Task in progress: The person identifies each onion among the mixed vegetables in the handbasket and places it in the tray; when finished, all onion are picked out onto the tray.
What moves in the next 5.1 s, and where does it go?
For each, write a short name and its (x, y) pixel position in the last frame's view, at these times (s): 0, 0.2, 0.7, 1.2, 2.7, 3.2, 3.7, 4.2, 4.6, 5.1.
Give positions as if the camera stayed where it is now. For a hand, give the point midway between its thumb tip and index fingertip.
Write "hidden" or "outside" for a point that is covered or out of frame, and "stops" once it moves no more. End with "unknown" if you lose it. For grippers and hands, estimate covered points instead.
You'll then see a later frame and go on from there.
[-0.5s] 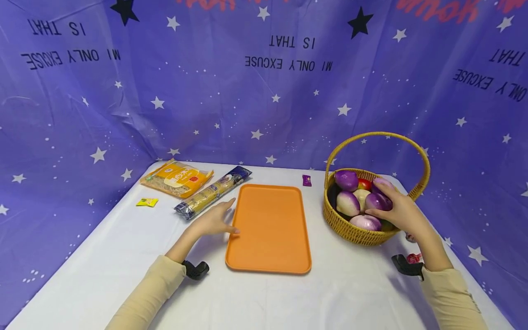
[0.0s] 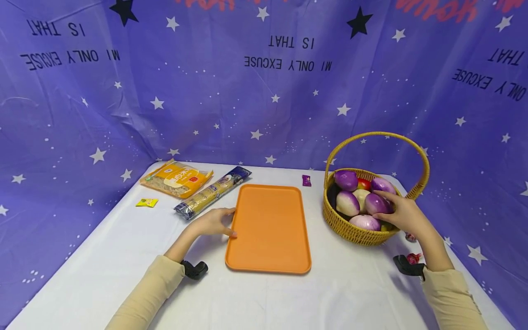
purple onion: (377, 204) (376, 204) (363, 202) (319, 210) (253, 194) stops
right hand: (375, 205) (375, 204) (361, 204) (317, 212) (248, 194) (249, 194) (251, 194) (251, 196) (251, 196) (258, 195)

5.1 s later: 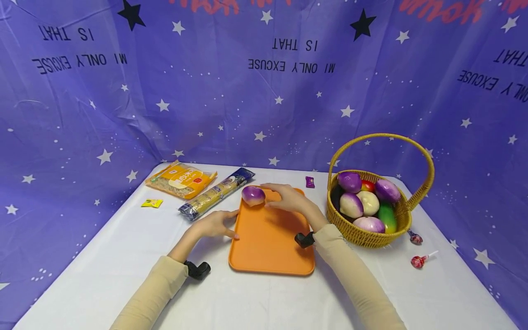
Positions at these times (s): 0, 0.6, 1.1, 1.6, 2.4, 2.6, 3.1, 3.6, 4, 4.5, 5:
purple onion: (388, 192) (388, 192) (388, 192) (388, 192) (385, 188) (384, 188) (387, 181) (378, 189) (360, 196) (323, 209) (295, 206)
right hand: (262, 196) (296, 208) (343, 197) (370, 183) (378, 188) (378, 188) (379, 183) (370, 188) (353, 198) (316, 211) (286, 207)

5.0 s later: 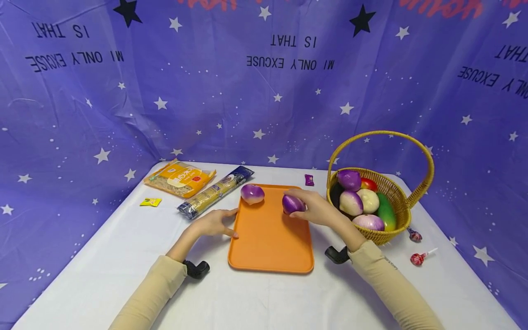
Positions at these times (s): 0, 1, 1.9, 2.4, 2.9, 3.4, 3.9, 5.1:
purple onion: (294, 204) (285, 189) (278, 193) stops
right hand: (286, 205) (278, 189) (278, 192) (280, 192) (300, 196) (333, 192) (344, 179) (346, 178)

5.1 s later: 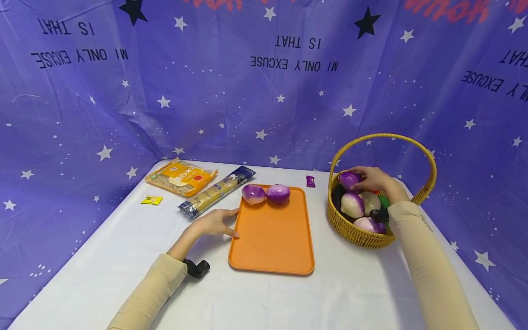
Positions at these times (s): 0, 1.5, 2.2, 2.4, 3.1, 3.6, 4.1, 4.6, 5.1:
purple onion: (351, 181) (356, 186) (316, 207) (302, 211) (269, 212) (265, 210) stops
right hand: (348, 180) (355, 188) (315, 210) (301, 213) (266, 213) (261, 210) (262, 210) (263, 209) (276, 207)

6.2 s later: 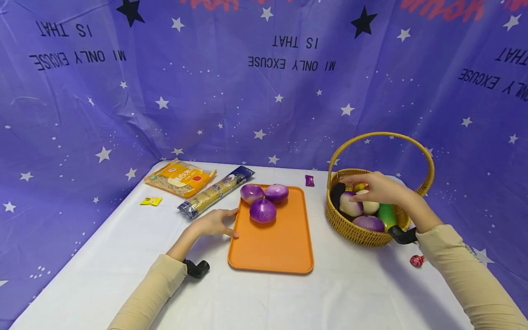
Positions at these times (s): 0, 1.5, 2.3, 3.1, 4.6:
purple and white onion: (351, 204) (351, 203) (351, 196) (317, 210) (286, 208)
right hand: (345, 192) (347, 203) (346, 196) (313, 210) (282, 207)

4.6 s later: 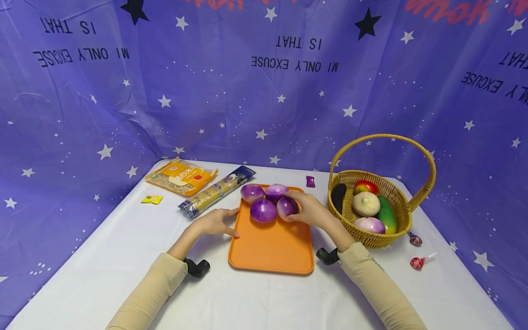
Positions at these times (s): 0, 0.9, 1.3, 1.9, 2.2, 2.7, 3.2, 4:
right hand: (283, 207) (297, 216) (318, 218) (351, 198) (359, 199) (365, 203) (364, 202) (369, 198)

